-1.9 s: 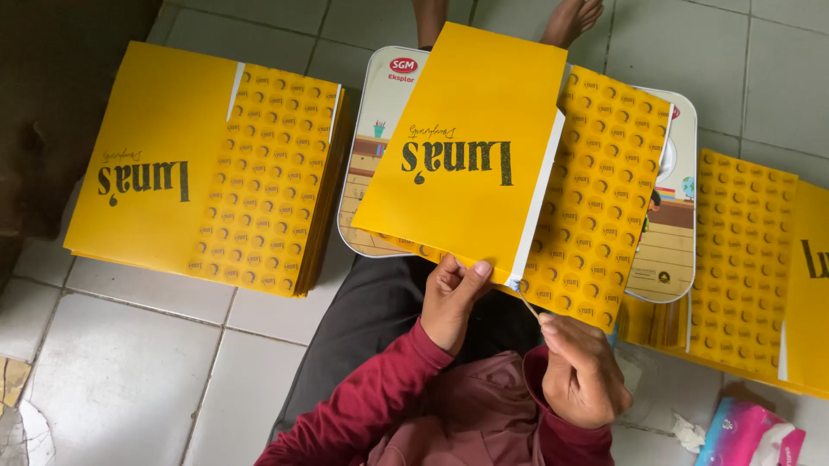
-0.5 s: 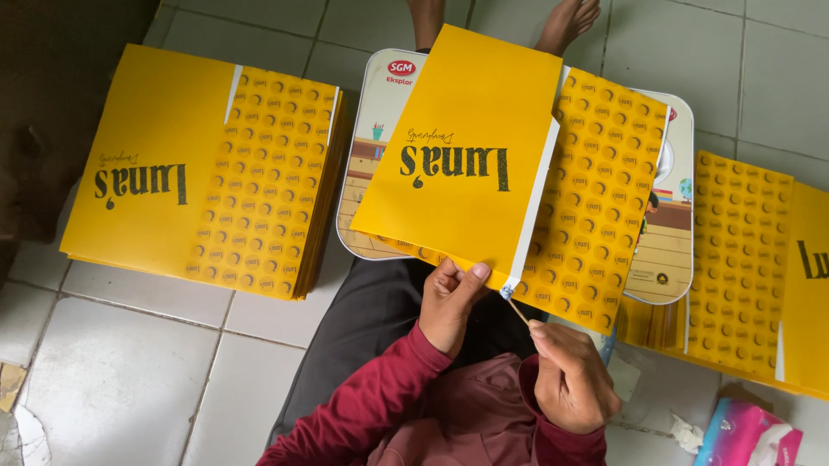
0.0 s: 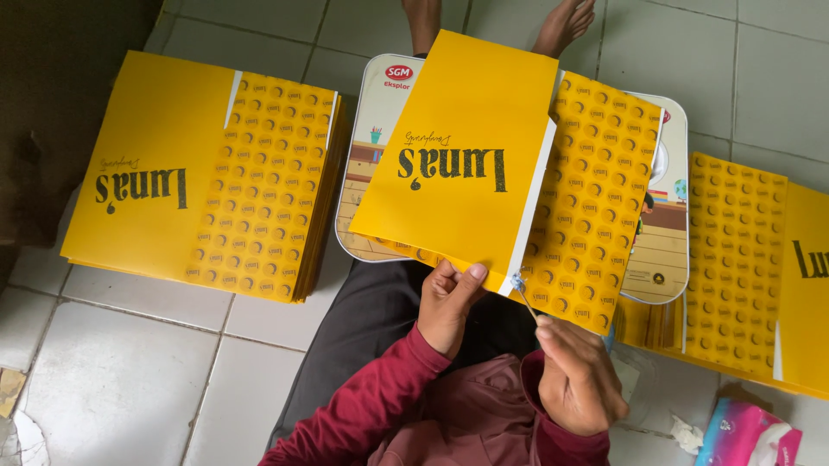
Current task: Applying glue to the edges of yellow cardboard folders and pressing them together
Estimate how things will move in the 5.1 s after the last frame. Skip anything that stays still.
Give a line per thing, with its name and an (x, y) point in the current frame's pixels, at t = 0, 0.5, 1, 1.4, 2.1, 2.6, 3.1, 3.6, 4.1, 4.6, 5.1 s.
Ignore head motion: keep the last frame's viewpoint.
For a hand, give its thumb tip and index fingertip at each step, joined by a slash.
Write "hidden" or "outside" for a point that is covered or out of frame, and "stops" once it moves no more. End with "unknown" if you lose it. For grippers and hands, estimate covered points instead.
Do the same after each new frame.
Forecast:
yellow Luna's cardboard folder: (506, 180) (507, 180) (512, 179) (514, 178) (505, 174) (508, 174) (501, 170) (498, 167) stops
thin glue applicator stick: (528, 303) (520, 328) (688, 412) (624, 378) hidden hidden hidden hidden hidden hidden hidden
left hand: (480, 268)/(461, 289) (479, 268)/(475, 274) (461, 276)/(463, 254) (459, 284)/(460, 258) (461, 266)/(452, 296) (470, 262)/(478, 253) (471, 264)/(477, 267) (473, 267)/(481, 259) stops
right hand: (545, 331)/(544, 333) (540, 351)/(535, 351) (674, 404)/(679, 398) (626, 402)/(635, 383) (538, 319)/(534, 310) (555, 323)/(588, 293) (546, 309)/(576, 276) (542, 304)/(572, 272) (542, 301)/(570, 268) (542, 300)/(572, 267) (531, 316)/(513, 302)

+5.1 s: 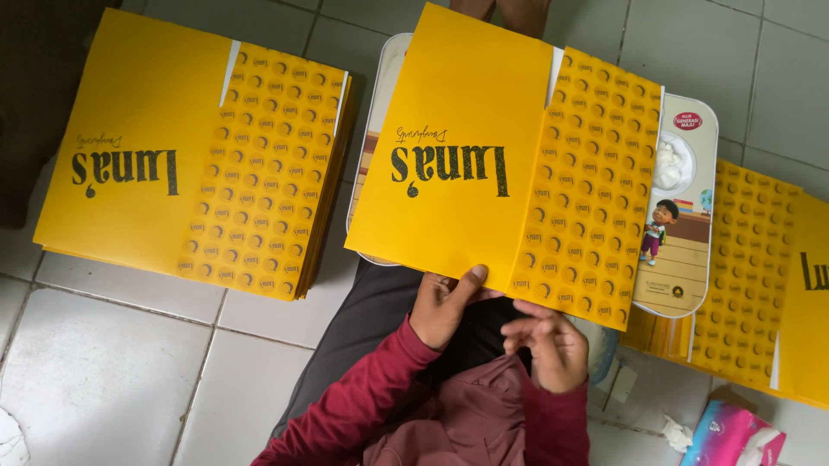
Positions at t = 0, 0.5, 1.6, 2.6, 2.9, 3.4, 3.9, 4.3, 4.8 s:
left hand: (481, 271)/(493, 260) (481, 264)/(490, 256) (490, 334)/(515, 321) (517, 125)/(527, 125) (522, 142)/(532, 134) (523, 141)/(529, 137) (528, 219)/(526, 139) stops
right hand: (538, 324)/(518, 307) (524, 275)/(507, 276) (524, 285)/(518, 279) (530, 282)/(513, 281) (524, 286)/(507, 284) (522, 286)/(504, 281) (522, 294)/(506, 280) (513, 293)/(505, 282) (526, 292)/(510, 280)

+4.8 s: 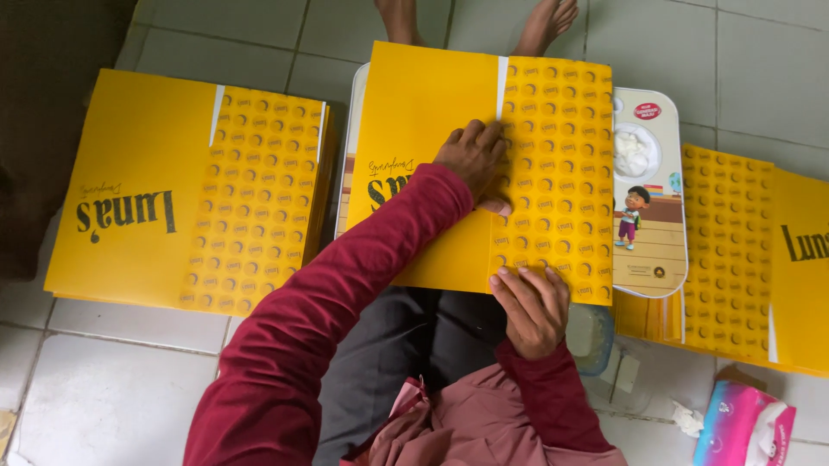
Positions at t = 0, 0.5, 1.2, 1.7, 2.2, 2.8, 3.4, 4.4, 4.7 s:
small white tissue wad: hidden hidden (659, 135) (498, 249) (497, 256) (500, 238) (503, 223) (504, 226) (507, 182)
left hand: (509, 216)/(496, 150) (509, 222)/(500, 141) (510, 223)/(508, 138) (510, 226)/(505, 143) (500, 165)/(502, 139) (482, 135)/(495, 124) (485, 130)/(503, 113) (483, 139)/(502, 128) (481, 138)/(500, 125)
right hand: (506, 289)/(490, 280) (505, 281)/(496, 272) (679, 153)/(672, 148) (508, 269)/(495, 258) (509, 272)/(490, 263) (509, 140)/(498, 140) (514, 240)/(497, 231) (519, 251)/(501, 239) (527, 209)/(507, 195)

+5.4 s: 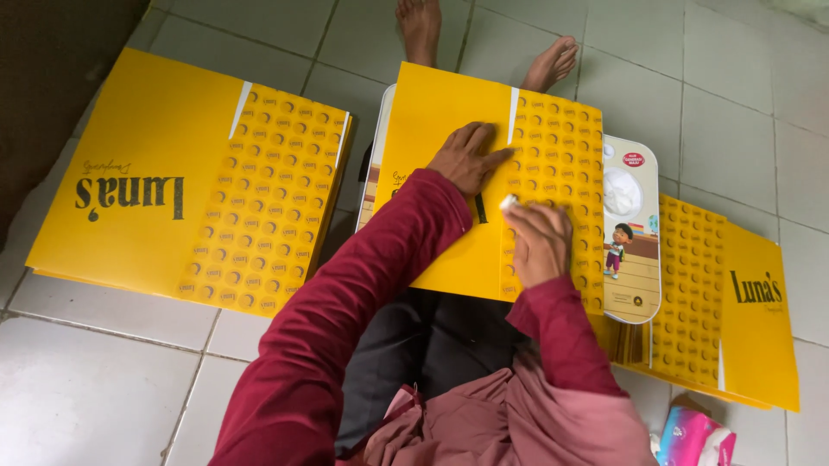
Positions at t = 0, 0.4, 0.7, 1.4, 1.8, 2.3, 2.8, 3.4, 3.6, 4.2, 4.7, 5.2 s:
yellow Luna's cardboard folder: (491, 189) (489, 188) (491, 188) (489, 188) (487, 189) (485, 188) (489, 187) (470, 157) stops
small white tissue wad: (509, 203) (506, 195) (513, 156) (503, 285) (503, 285) (502, 290) (506, 285) (498, 234) (497, 221) (499, 220) (491, 157) (499, 252)
left hand: (494, 165)/(506, 150) (492, 166)/(504, 153) (486, 164)/(509, 139) (493, 178)/(508, 162) (495, 185)/(511, 162) (508, 211)/(509, 165) (506, 256)/(511, 174) (503, 224)/(491, 153) (499, 218)/(494, 151) (499, 208)/(487, 147) (483, 164)/(485, 139) (480, 162)/(484, 141)
right hand: (523, 229)/(508, 217) (524, 217)/(505, 206) (514, 192)/(505, 167) (506, 305)/(501, 295) (504, 288)/(499, 293) (501, 294)/(496, 298) (500, 303)/(500, 293) (501, 260)/(497, 244) (501, 242)/(494, 232) (504, 244)/(495, 230) (494, 182)/(486, 168) (509, 286)/(496, 263)

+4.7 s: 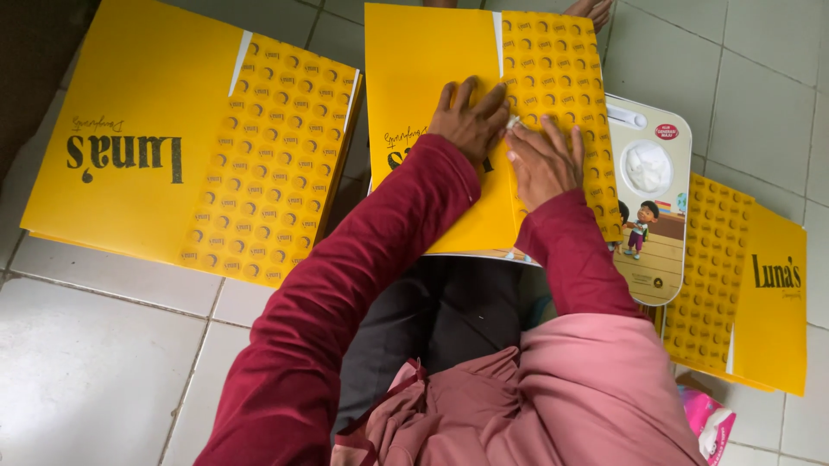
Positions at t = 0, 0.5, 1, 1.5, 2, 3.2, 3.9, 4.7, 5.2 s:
yellow Luna's cardboard folder: (490, 126) (491, 126) (488, 126) (494, 128) (493, 125) (485, 128) (491, 139) stops
small white tissue wad: (513, 124) (517, 228) (504, 131) (507, 76) (519, 224) (523, 240) (528, 239) (533, 246) (534, 244)
left hand: (503, 132)/(507, 105) (501, 130)/(506, 107) (498, 127)/(506, 102) (498, 130)/(495, 91) (498, 133)/(508, 107) (493, 143)/(502, 117) (500, 255)/(508, 192) (500, 254)/(504, 226) (517, 270)/(512, 268)
right hand: (515, 153)/(507, 136) (525, 264)/(513, 240) (511, 164)/(501, 149) (510, 115)/(502, 97) (536, 245)/(519, 236) (541, 271)/(519, 253) (527, 265)/(521, 250) (535, 259)/(528, 258) (540, 265)/(528, 258)

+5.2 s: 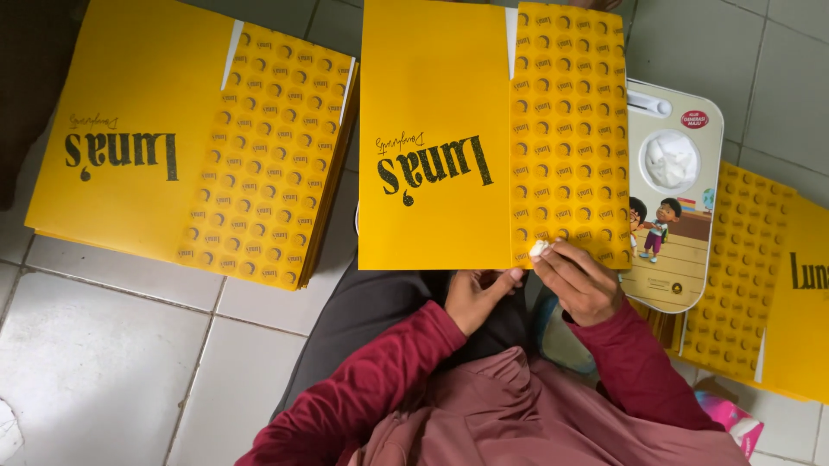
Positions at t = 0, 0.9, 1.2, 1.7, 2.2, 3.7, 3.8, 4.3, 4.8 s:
yellow Luna's cardboard folder: (495, 133) (495, 132) (492, 130) (495, 130) (495, 134) (492, 137) (490, 134) (480, 144) (437, 199)
small white tissue wad: (539, 249) (511, 175) (504, 246) (511, 183) (512, 183) (520, 250) (553, 244) hidden hidden
left hand: (522, 274)/(517, 272) (523, 259)/(516, 255) (520, 256)/(512, 249) (523, 256)/(519, 268) (525, 257)/(520, 270) (520, 259)/(514, 269) (520, 259)/(514, 270) (435, 315)/(443, 297) (311, 240)/(305, 206)
right hand: (545, 272)/(533, 263) (522, 208)/(506, 189) (525, 276)/(502, 260) (532, 222)/(509, 197) (536, 221)/(511, 191) (535, 270)/(519, 260) (565, 256)/(559, 245) (710, 162)/(737, 131) (575, 310)/(608, 287)

